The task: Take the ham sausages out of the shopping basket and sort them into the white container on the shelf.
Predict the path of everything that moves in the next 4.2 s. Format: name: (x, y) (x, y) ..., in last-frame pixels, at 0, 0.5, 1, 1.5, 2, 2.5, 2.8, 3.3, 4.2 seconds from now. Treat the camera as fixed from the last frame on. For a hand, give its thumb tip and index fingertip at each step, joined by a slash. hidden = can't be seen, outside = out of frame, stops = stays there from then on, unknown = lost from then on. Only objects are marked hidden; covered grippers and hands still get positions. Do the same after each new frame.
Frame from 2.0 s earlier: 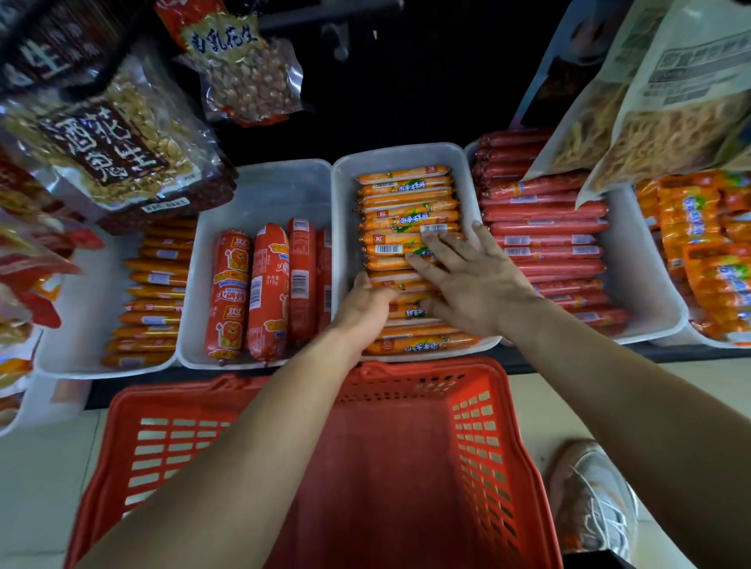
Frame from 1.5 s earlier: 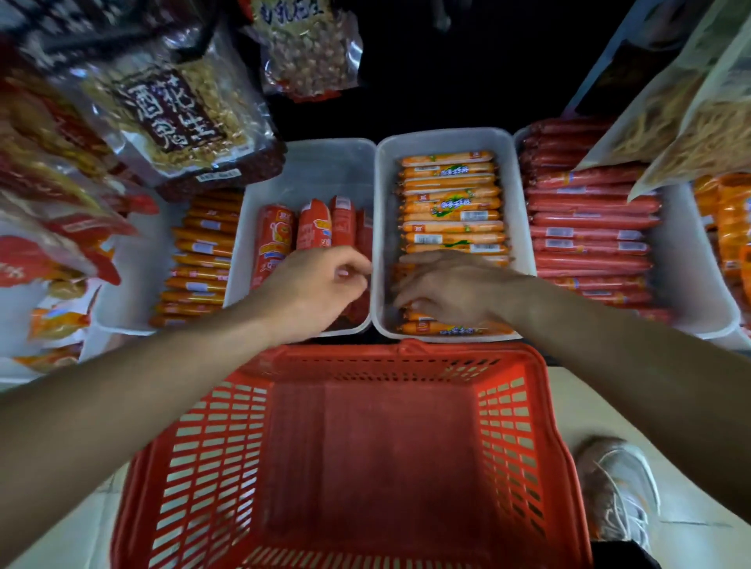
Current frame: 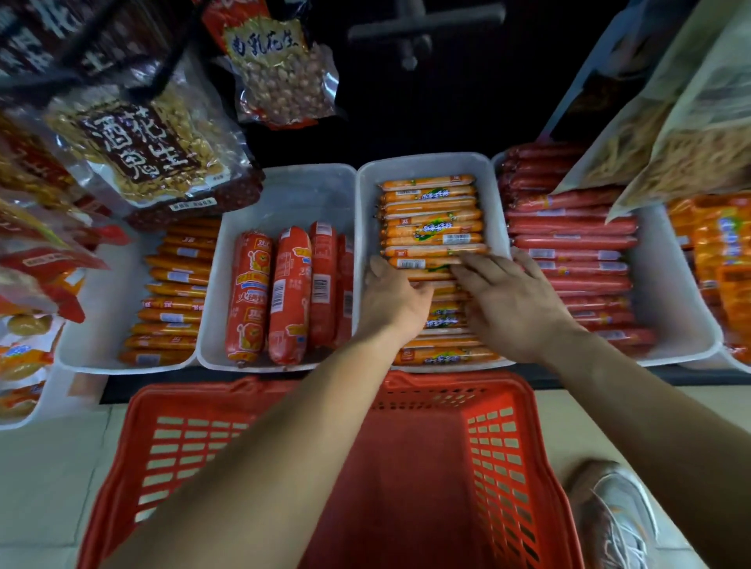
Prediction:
left hand: (428, 281)/(391, 264) (432, 288)/(407, 278) (429, 278)/(395, 269) (414, 232)/(405, 235) (402, 201)/(405, 210) (405, 197)/(408, 196) (407, 196)/(414, 194) (410, 240)/(395, 237) (432, 269)/(412, 224)
right hand: (468, 314)/(459, 269) (467, 313)/(457, 270) (465, 312)/(459, 269) (444, 271)/(450, 219) (437, 254)/(448, 207) (436, 253)/(446, 213) (437, 254)/(446, 215) (454, 270)/(453, 222) (453, 262)/(449, 218)

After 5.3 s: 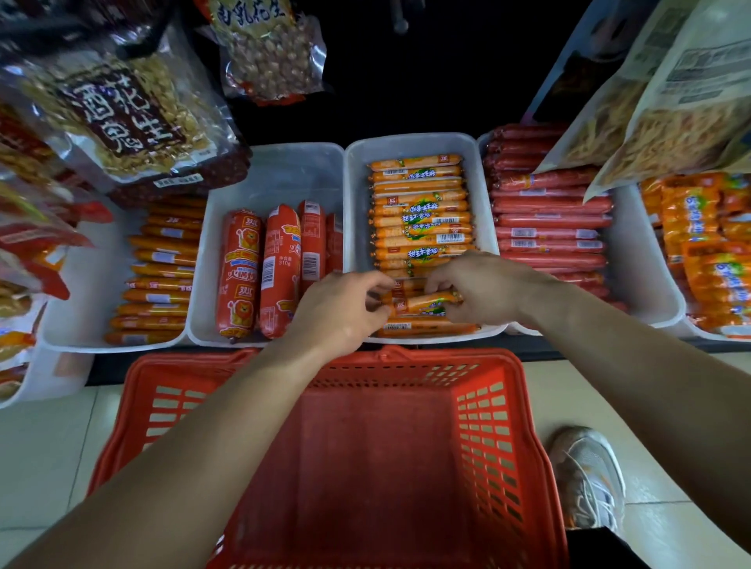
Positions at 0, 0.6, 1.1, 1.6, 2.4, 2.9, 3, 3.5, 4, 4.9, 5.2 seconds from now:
thin orange ham sausage: (420, 302) (419, 296) (421, 244) (430, 170) (422, 172) stops
thick red ham sausage: (311, 256) (311, 256) (311, 256) (311, 256) (311, 256) (311, 256) (311, 256) (311, 256) (311, 256) (305, 239) (305, 238)
left hand: (393, 305)/(396, 279) (400, 298)/(400, 281) (404, 247)/(403, 235) (403, 157)/(399, 151) (440, 190)/(409, 152) (441, 191)/(419, 151) (434, 194)/(411, 153) (419, 208)/(392, 163) (209, 313)/(195, 252) (239, 292)/(253, 261) (235, 277)/(253, 245)
right hand: (442, 314)/(424, 297) (438, 321)/(428, 298) (439, 256)/(432, 216) (479, 246)/(488, 200) (477, 244)/(487, 202) (477, 244)/(487, 197) (475, 243)/(487, 197) (466, 248)/(491, 203) (275, 281)/(298, 241) (256, 305)/(259, 233) (253, 330)/(265, 231)

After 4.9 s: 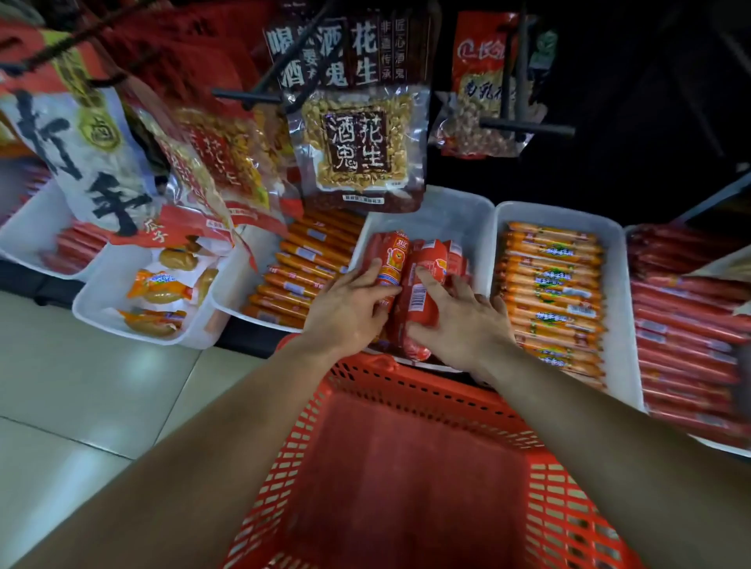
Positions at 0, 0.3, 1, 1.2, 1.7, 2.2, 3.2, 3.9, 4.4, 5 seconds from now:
thick red ham sausage with cartoon label: (384, 282) (384, 283) (386, 282) (386, 280) (381, 278) (373, 274) (370, 272) (369, 282) (366, 291) (370, 286)
thick red ham sausage: (422, 297) (427, 294) (414, 292) (415, 293) (409, 292) (402, 290) (397, 288) (398, 291) stops
thick red ham sausage: (452, 276) (454, 275) (448, 278) (460, 278) (465, 291) (466, 292) (460, 303) (458, 306) (456, 312) (457, 312)
thick red ham sausage: (475, 279) (475, 279) (475, 279) (475, 279) (475, 279) (437, 296) (431, 293) (427, 294) (427, 305) (428, 306)
left hand: (385, 306)/(401, 281) (384, 291)/(403, 267) (425, 316)/(427, 270) (429, 314)/(433, 272) (427, 306)/(431, 270) (419, 303)/(441, 270) (442, 325)/(429, 283) (431, 280)/(428, 241) (439, 263)/(431, 241) (390, 285)/(383, 236)
right hand: (407, 322)/(422, 261) (401, 344)/(429, 261) (441, 308)/(450, 269) (459, 305)/(470, 264) (447, 321)/(451, 283) (448, 324)/(450, 288) (461, 323)/(469, 302) (439, 268)/(451, 231) (437, 270)/(439, 236) (419, 263)/(431, 251)

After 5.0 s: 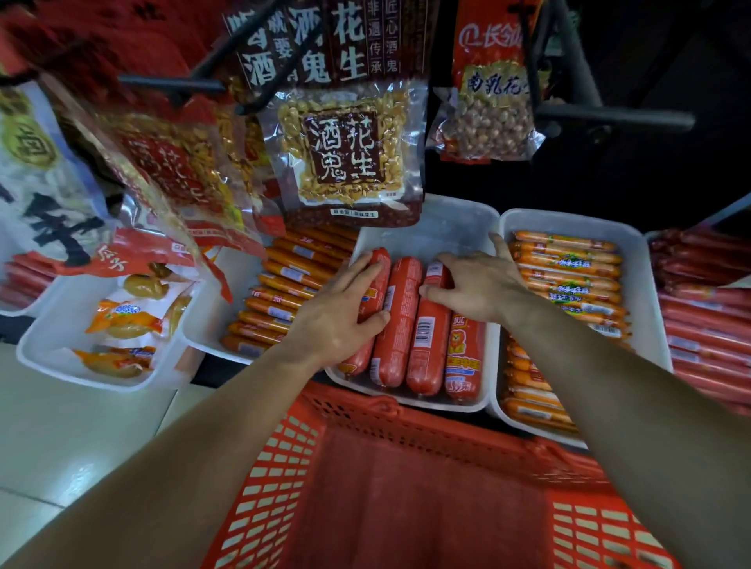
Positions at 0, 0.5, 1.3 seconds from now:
thick red ham sausage: (431, 328) (424, 329) (400, 329)
right hand: (420, 283)/(432, 268) (392, 285)/(409, 249) (378, 281)/(376, 243)

